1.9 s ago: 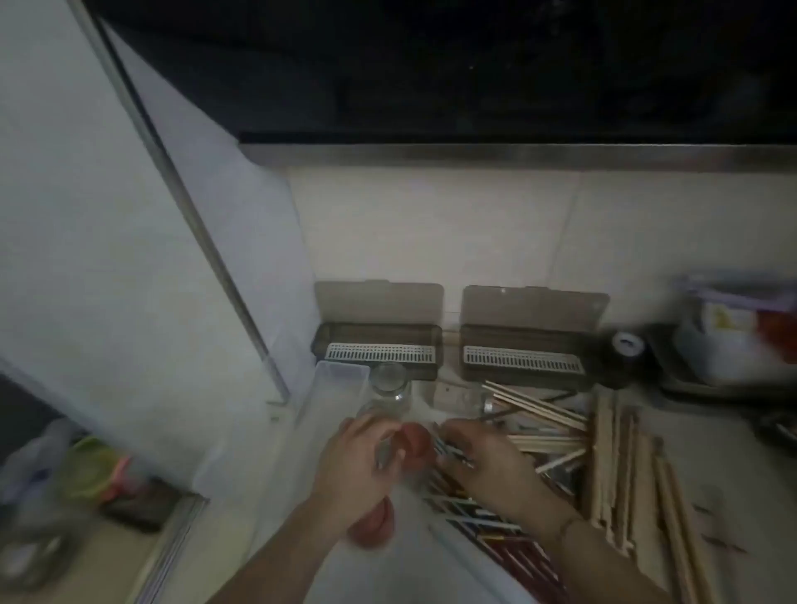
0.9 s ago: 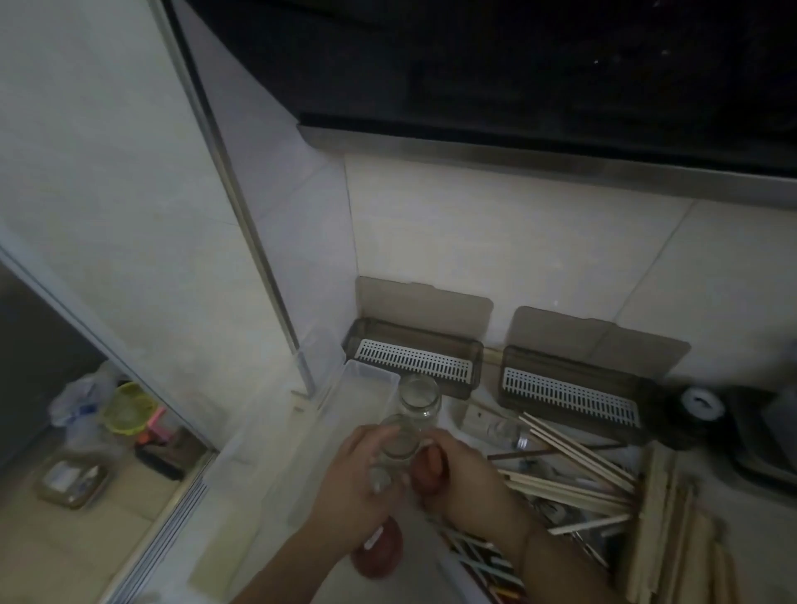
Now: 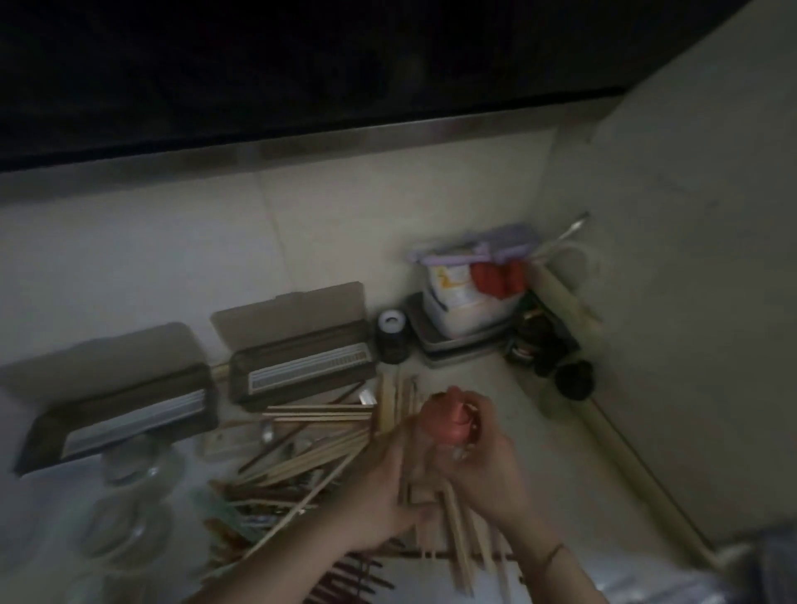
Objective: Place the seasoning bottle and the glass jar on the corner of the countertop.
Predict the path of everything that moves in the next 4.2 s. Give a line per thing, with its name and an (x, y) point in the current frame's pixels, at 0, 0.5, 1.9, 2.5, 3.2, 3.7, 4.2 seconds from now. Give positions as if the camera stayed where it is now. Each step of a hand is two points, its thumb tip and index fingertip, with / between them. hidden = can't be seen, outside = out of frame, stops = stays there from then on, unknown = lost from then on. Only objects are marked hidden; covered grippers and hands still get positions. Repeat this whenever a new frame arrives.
seasoning bottle with red cap: (448, 423) (606, 430) hidden hidden hidden (592, 418) (592, 418)
red-capped bottle with white tab: outside outside outside outside outside (412, 454) (636, 476)
left hand: (447, 503)/(427, 412) (508, 551)/(526, 500) (241, 497)/(240, 478) outside/(35, 592) (49, 586)/(69, 570) (360, 443)/(363, 449) (600, 445)/(621, 477)
right hand: (424, 456)/(448, 402) (587, 434)/(620, 415) (297, 475)/(297, 445) outside outside/(105, 576) (389, 486)/(436, 428) (595, 487)/(661, 467)

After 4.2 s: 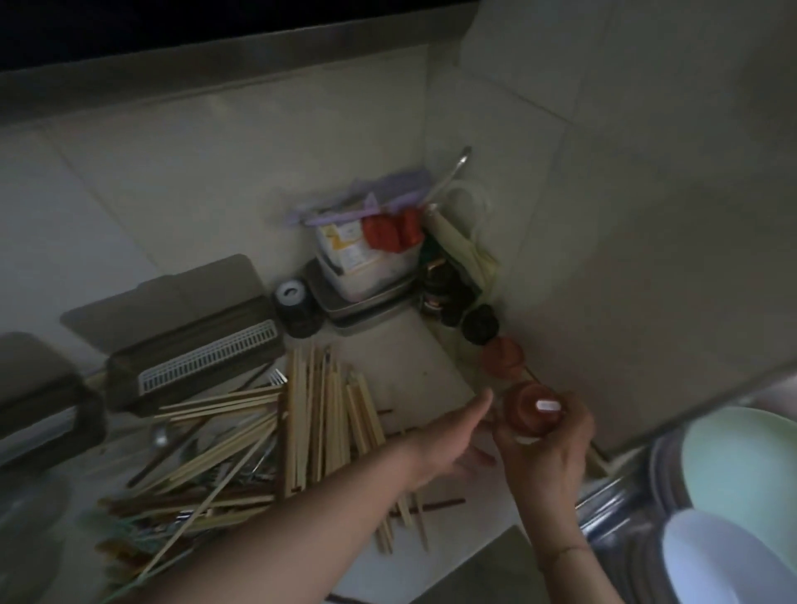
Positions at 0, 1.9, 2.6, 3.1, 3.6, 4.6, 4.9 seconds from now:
clear shaker with silver cap: (139, 442) (139, 442) (129, 452) (232, 468) (561, 475) hidden hidden
left hand: (489, 388)/(514, 414) (68, 542)/(76, 537) (34, 585)/(41, 584) (180, 468)/(206, 471) (518, 491)/(530, 500) (345, 500)/(357, 489) outside/(80, 588)
right hand: (495, 427)/(552, 397) (188, 463)/(200, 427) (136, 461)/(138, 437) (196, 495)/(218, 466) (546, 482)/(575, 473) (322, 492)/(334, 457) (114, 586)/(94, 557)

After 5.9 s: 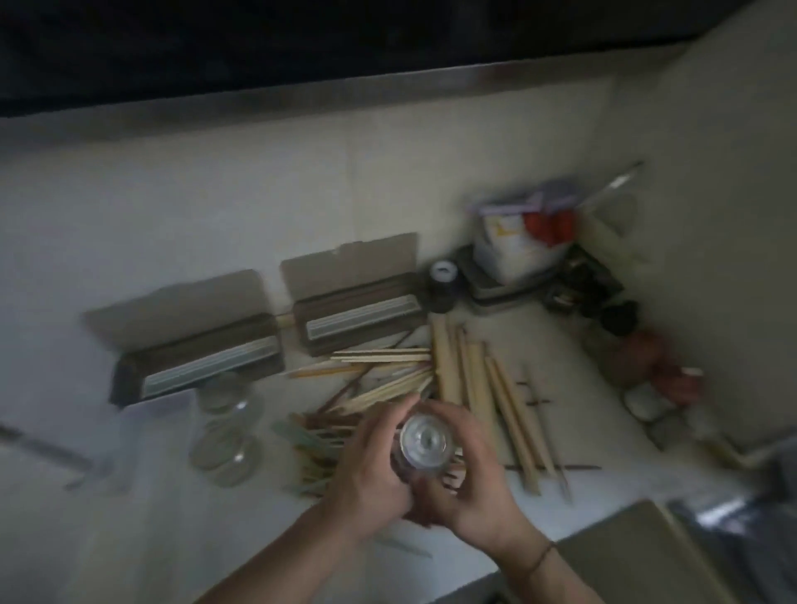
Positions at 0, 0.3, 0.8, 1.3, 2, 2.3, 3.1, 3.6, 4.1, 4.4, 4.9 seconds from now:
small seasoning jar with clear lid: (423, 445) (618, 466) (723, 480) (729, 459) hidden hidden hidden (727, 456) stops
glass jar: (224, 452) (224, 452) (224, 452) (224, 452) (224, 452) (236, 454) (288, 394) (488, 345) (544, 322) (544, 316) (548, 312)
left hand: (430, 463)/(414, 394) (611, 484)/(626, 419) (691, 465)/(716, 420) (686, 466)/(717, 422) (317, 468)/(314, 436) (203, 483)/(192, 437) (248, 397)/(252, 394) (473, 346)/(466, 342) (548, 373)/(528, 329) (540, 365)/(526, 320) (540, 361)/(541, 315)
right hand: (419, 468)/(425, 402) (604, 478)/(638, 430) (710, 482)/(752, 461) (717, 460)/(768, 451) (392, 457)/(379, 433) (228, 478)/(228, 435) (245, 431)/(274, 366) (461, 356)/(491, 329) (531, 335)/(556, 309) (527, 327)/(563, 298) (545, 342)/(557, 322)

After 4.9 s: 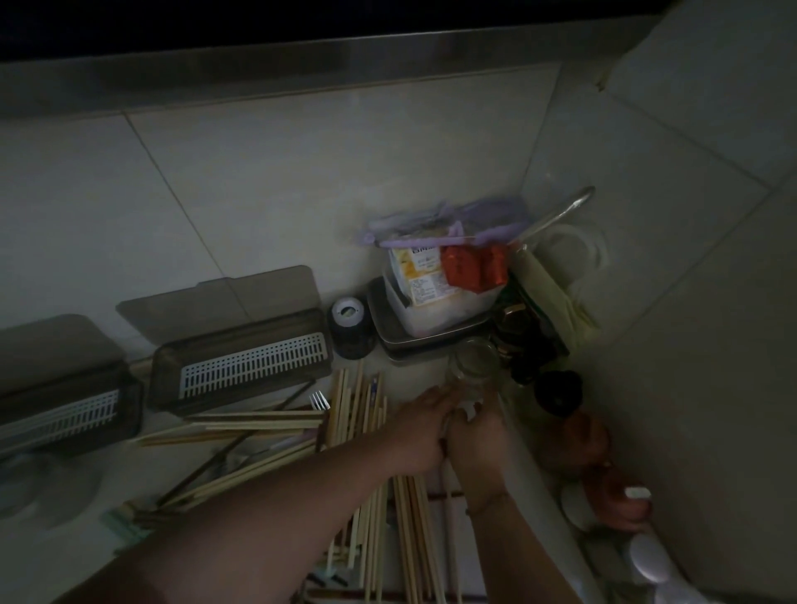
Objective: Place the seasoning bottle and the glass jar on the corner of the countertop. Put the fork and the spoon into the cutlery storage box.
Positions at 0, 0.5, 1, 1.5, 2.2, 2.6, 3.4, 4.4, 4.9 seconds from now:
glass jar: (44, 488) (44, 488) (44, 488) (39, 488) (269, 457) (496, 427) (501, 414) stops
left hand: (451, 440)/(460, 376) (325, 450)/(341, 414) (9, 551)/outside outside/(10, 537) (209, 448)/(259, 452) (442, 436)/(452, 439) (483, 440)/(488, 438) (418, 464)/(427, 464) outside/(215, 594)
right hand: (457, 417)/(480, 385) (400, 416)/(399, 402) (28, 553)/(38, 504) (21, 520)/(37, 501) (191, 506)/(259, 431) (446, 441)/(518, 421) (479, 475)/(499, 460) (456, 501)/(456, 485) (253, 581)/(251, 563)

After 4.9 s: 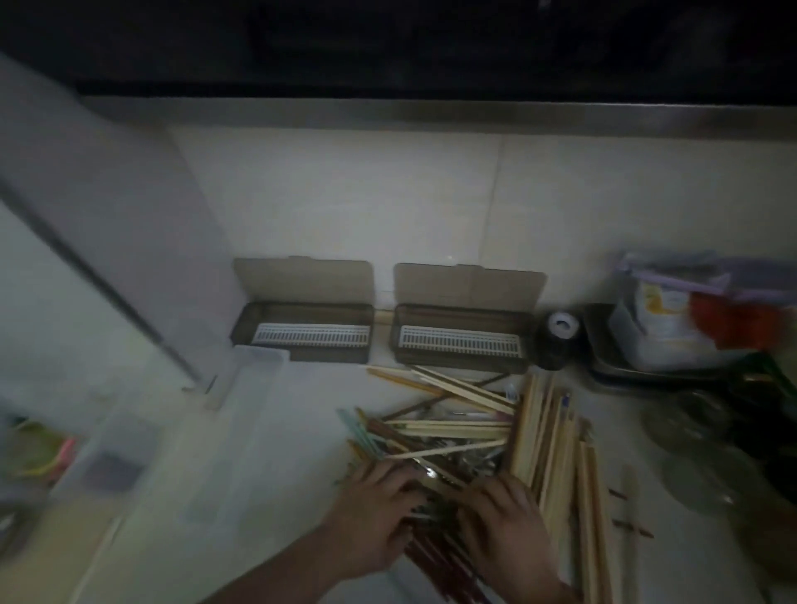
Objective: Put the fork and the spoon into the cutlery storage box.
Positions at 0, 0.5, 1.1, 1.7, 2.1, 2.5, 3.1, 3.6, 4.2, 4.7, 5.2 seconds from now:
metal fork: hidden hidden hidden (397, 430) (372, 401) (448, 328) hidden hidden hidden hidden hidden
metal fork: hidden hidden hidden hidden hidden hidden hidden (451, 472) (451, 472) (448, 437) (466, 341)
left hand: (412, 541)/(427, 504) (390, 478)/(399, 445) (414, 464)/(414, 448) (352, 412)/(358, 410) (349, 388)/(347, 393) (363, 400)/(367, 393) (359, 470)/(368, 465) (403, 519)/(414, 477) (415, 456)/(423, 424) (415, 383)/(414, 338) (412, 378)/(416, 339)
right hand: (465, 508)/(459, 495) (452, 495)/(453, 483) (470, 491)/(469, 477) (461, 502)/(464, 490) (404, 425)/(400, 406) (460, 341)/(455, 341) (469, 341)/(468, 347) (458, 491)/(453, 481) (465, 480)/(468, 472) (453, 436)/(453, 433) (488, 350)/(467, 337)

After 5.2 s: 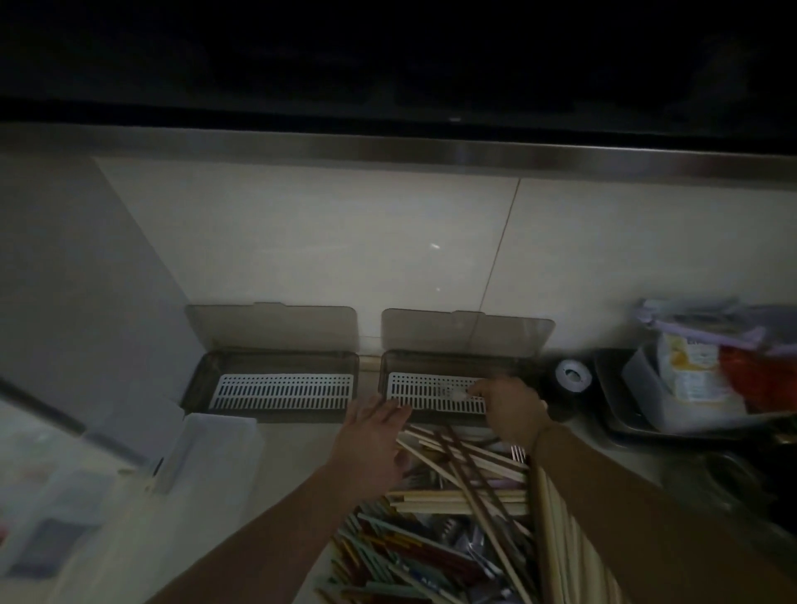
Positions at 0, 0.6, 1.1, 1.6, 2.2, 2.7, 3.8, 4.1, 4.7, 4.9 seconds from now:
metal fork: (448, 529) (448, 529) (448, 529) (445, 493) (451, 408) (448, 393) stops
metal fork: hidden hidden hidden hidden hidden hidden (483, 399) (452, 400) (459, 400) (459, 400)
left hand: (408, 447)/(410, 396) (418, 508)/(427, 478) (423, 585)/(429, 574) (414, 586)/(417, 571) (416, 575)/(419, 567) (413, 572)/(417, 565) (411, 587)/(422, 551) (412, 588)/(421, 551) (410, 577)/(420, 548) (409, 575)/(421, 547)
right hand: (492, 405)/(467, 389) (485, 538)/(479, 532) (471, 578)/(483, 574) (441, 513)/(442, 512) (457, 408)/(468, 415) outside/(484, 587) (510, 412)/(499, 405) (484, 401)/(475, 401) (487, 566)/(484, 553) (505, 561)/(506, 563)

